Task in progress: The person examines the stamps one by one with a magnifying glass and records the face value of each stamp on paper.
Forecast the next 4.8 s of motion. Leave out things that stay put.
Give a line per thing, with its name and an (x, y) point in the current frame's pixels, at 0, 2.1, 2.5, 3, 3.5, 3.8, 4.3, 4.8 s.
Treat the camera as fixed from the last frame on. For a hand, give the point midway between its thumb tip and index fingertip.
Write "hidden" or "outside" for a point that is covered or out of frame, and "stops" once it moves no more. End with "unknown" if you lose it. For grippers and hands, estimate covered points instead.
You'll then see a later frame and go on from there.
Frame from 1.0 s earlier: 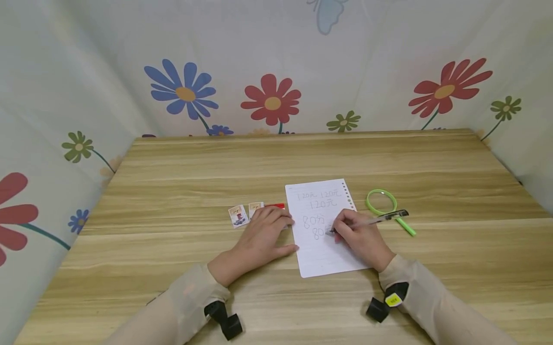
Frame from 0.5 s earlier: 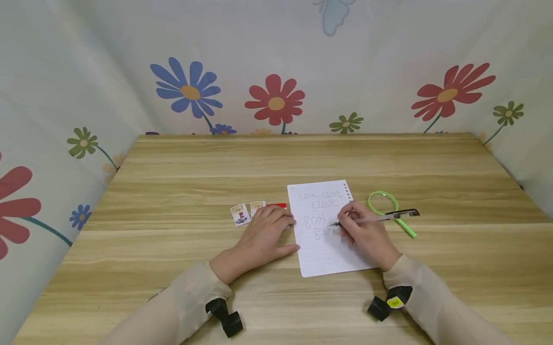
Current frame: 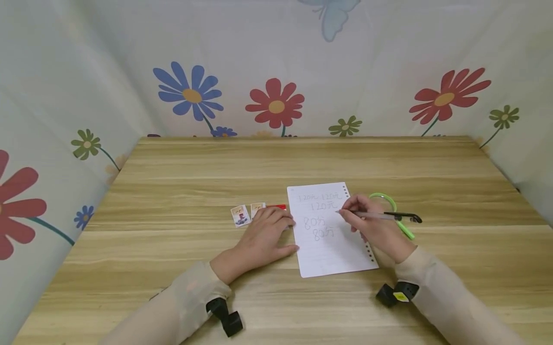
black and clear pen: (379, 216) (372, 222) (379, 218) (383, 215) (378, 221) (376, 230) (373, 236) (373, 238)
right hand: (335, 211) (369, 196) (370, 193) (367, 185) (359, 198) (355, 205) (352, 210) (352, 213)

